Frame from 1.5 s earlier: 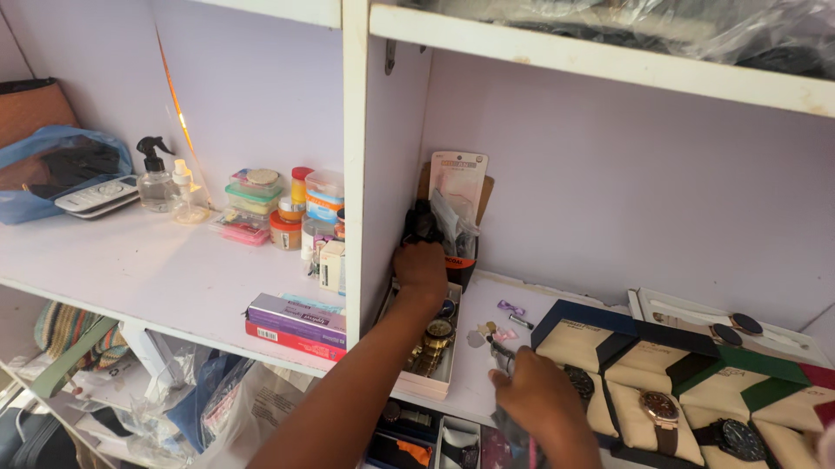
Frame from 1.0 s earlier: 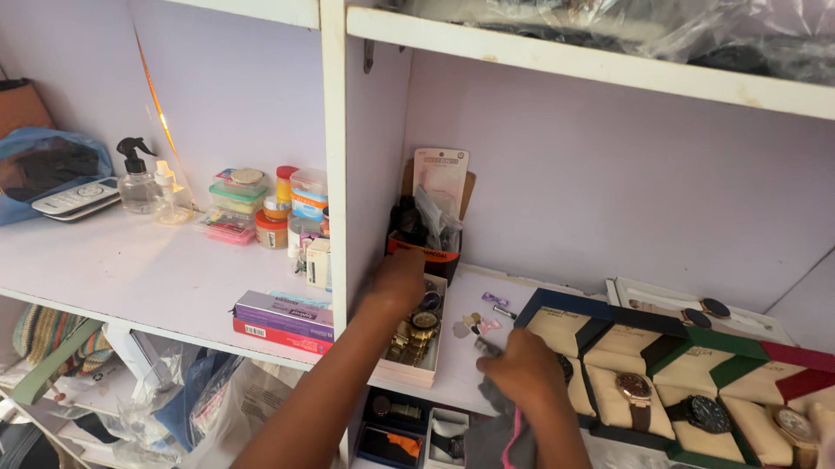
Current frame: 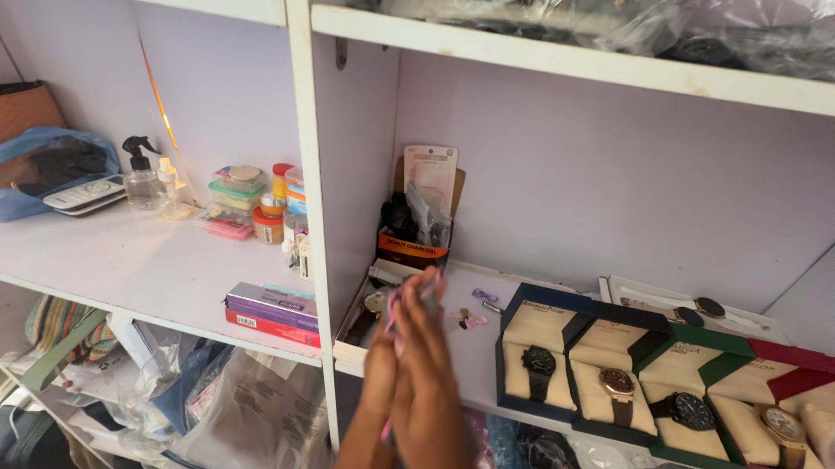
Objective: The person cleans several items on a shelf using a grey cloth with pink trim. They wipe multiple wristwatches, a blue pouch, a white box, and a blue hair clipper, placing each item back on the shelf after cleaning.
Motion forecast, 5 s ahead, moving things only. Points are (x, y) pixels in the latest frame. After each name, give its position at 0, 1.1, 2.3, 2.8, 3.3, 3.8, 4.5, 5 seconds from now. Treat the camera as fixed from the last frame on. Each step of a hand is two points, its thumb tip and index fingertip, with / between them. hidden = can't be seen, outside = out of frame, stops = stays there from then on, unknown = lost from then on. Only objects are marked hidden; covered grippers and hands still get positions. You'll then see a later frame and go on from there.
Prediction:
grey cloth with pink trim: (395, 326) (433, 399) (407, 389) (454, 385) (445, 384) (462, 405) (463, 397) (455, 388)
silver wristwatch: hidden (424, 318) (406, 256) hidden hidden hidden hidden (402, 265)
left hand: (392, 306)/(420, 279) (437, 324)/(438, 318) (408, 257)/(411, 260) (406, 253)/(401, 252) (411, 268)/(414, 267) (407, 272)/(415, 268) (405, 269)/(415, 257) (453, 293)/(476, 296)
right hand: (399, 357)/(397, 307) (426, 345)/(434, 323) (434, 346)/(428, 323) (463, 349)/(460, 331) (443, 360)/(440, 347) (471, 311)/(487, 297) (462, 297)/(464, 300) (468, 295)/(453, 308)

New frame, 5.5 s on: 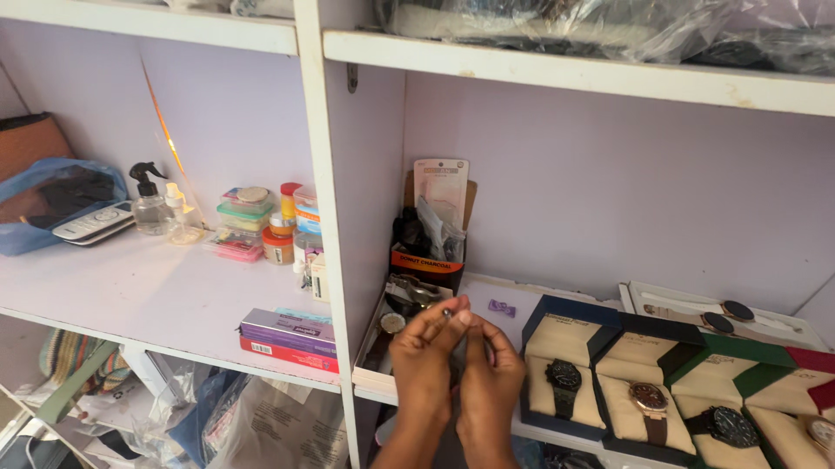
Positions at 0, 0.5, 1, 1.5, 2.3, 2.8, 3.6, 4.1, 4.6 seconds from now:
grey cloth with pink trim: (458, 391) (459, 415) (460, 416) (469, 417) (499, 421) (510, 407) (499, 437) (490, 450) (488, 417)
small pink trinket: hidden (460, 297) (430, 322) (436, 323) (436, 323) (436, 323) (436, 323) (436, 323) hidden
small purple hair clip: (502, 307) (502, 307) (502, 307) (502, 315) (502, 328) (514, 307) hidden hidden hidden
left hand: (455, 316)/(453, 300) (412, 308)/(403, 275) (401, 317)/(402, 307) (395, 309)/(402, 296) (487, 330)/(503, 312) (505, 315)/(503, 306) (406, 295)/(410, 295) (406, 275)/(419, 263) (487, 312)/(489, 300)
right hand: (469, 327)/(464, 319) (460, 315)/(458, 304) (449, 321)/(445, 310) (475, 327)/(486, 313) (512, 339)/(519, 330) (530, 339)/(531, 316) (499, 337)/(508, 350) (461, 351)/(473, 347) (502, 310)/(490, 315)

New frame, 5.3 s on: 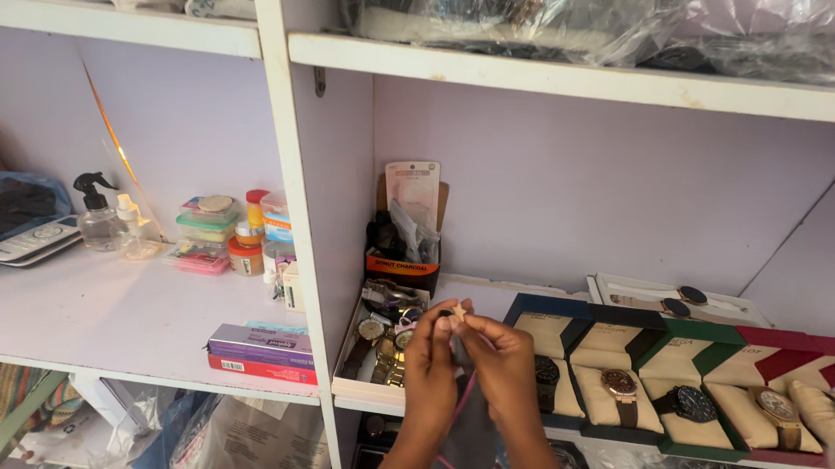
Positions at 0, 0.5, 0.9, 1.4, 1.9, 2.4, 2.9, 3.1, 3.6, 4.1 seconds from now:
grey cloth with pink trim: (470, 417) (482, 418) (437, 435) (473, 399) (460, 443) (425, 423) (411, 436) (398, 446) (456, 462) outside
small gold trinkets: (458, 311) (439, 334) (427, 328) (411, 319) hidden hidden hidden hidden hidden hidden
small translucent round disc: (438, 357) (438, 357) (438, 357) (438, 357) hidden hidden hidden hidden (382, 340) (371, 364)
left hand: (443, 319)/(458, 303) (431, 325)/(442, 312) (429, 319)/(451, 307) (409, 304)/(416, 293) (369, 312)/(380, 292) (405, 304)/(411, 340) (400, 335)/(417, 332) (392, 341)/(405, 345) (375, 317)/(372, 320) (367, 366)/(366, 344)
right hand: (459, 323)/(454, 314) (469, 323)/(461, 319) (443, 352)/(431, 323) (503, 309)/(506, 301) (448, 379)/(450, 366) (428, 335)/(420, 322) (409, 344)/(396, 320) (415, 369)/(386, 333) (466, 348)/(466, 337) (446, 388)/(442, 375)

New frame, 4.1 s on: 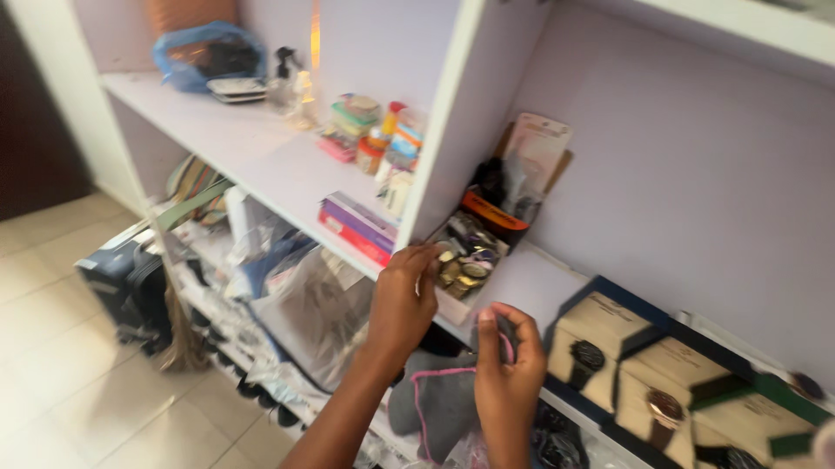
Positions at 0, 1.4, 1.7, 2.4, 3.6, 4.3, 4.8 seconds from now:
grey cloth with pink trim: (441, 397) outside outside outside outside (200, 392) (194, 407)
blue pouch with white logo: hidden outside outside outside (165, 387) (151, 405) (66, 414)
left hand: (430, 265)/(436, 249) outside outside outside (155, 367)/(182, 347) (159, 414)/(200, 384) (2, 418)/(72, 365)
right hand: (488, 316)/(488, 307) outside outside outside (222, 398)/(233, 393) (139, 458)/(135, 412) (193, 419)/(195, 394)

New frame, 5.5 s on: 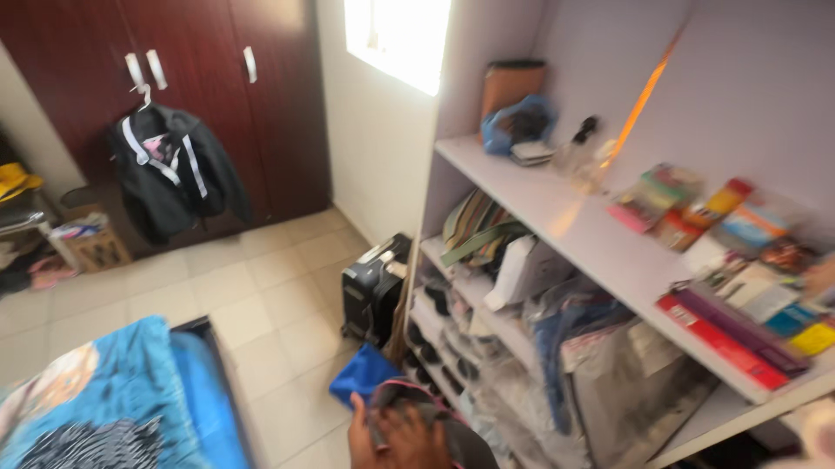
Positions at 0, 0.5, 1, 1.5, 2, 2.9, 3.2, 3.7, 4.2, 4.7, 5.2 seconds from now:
grey cloth with pink trim: (431, 417) (429, 445) (439, 461) (412, 354) (422, 385) (495, 445) (476, 367) (415, 402) (558, 372) (634, 394) outside
blue pouch with white logo: (365, 380) (387, 393) (433, 386) (461, 404) (356, 383) (431, 374) (433, 398) (426, 360) (477, 392) (600, 396) outside
left hand: (362, 388)/(397, 381) (366, 376)/(376, 366) (422, 389)/(437, 377) (405, 389)/(426, 378) (340, 380)/(372, 361) (426, 377)/(431, 367) (436, 399)/(434, 374) (430, 380)/(436, 357) (471, 388)/(473, 361) (588, 344)/(589, 334) outside
right hand: (383, 440)/(375, 400) (426, 443)/(419, 407) (500, 400)/(488, 417) (412, 385)/(420, 363) (425, 435)/(427, 395) (501, 388)/(509, 411) (457, 370)/(465, 349) (429, 436)/(429, 414) (588, 327)/(594, 317) (671, 339)/(647, 335) outside

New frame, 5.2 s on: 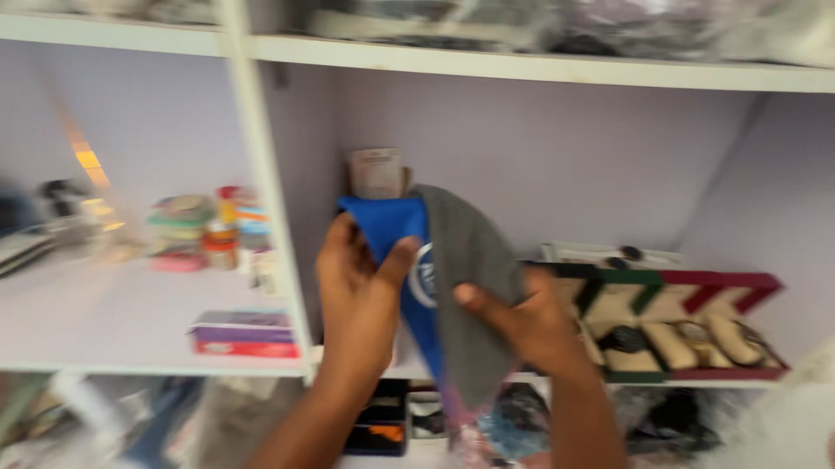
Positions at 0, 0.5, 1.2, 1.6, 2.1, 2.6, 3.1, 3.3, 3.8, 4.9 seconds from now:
grey cloth with pink trim: (472, 293) (702, 217) (736, 244) (705, 247) (771, 209) (792, 208) (811, 167) (796, 174) (459, 208) outside
blue pouch with white logo: (404, 267) (639, 193) (657, 191) (670, 198) (693, 197) (698, 199) (686, 194) (679, 199) hidden hidden
left hand: (405, 233)/(395, 222) (599, 150)/(610, 134) (659, 168)/(683, 158) (644, 173)/(640, 162) (671, 171)/(681, 157) (677, 177)/(676, 158) (687, 190)/(657, 176) (706, 169)/(674, 193) (448, 199)/(428, 205) outside
right hand: (461, 296)/(458, 285) (730, 214)/(717, 205) (688, 205)/(686, 186) (689, 202)/(684, 206) (788, 154)/(795, 139) (806, 149)/(806, 145) outside outside (517, 223)/(524, 223) outside

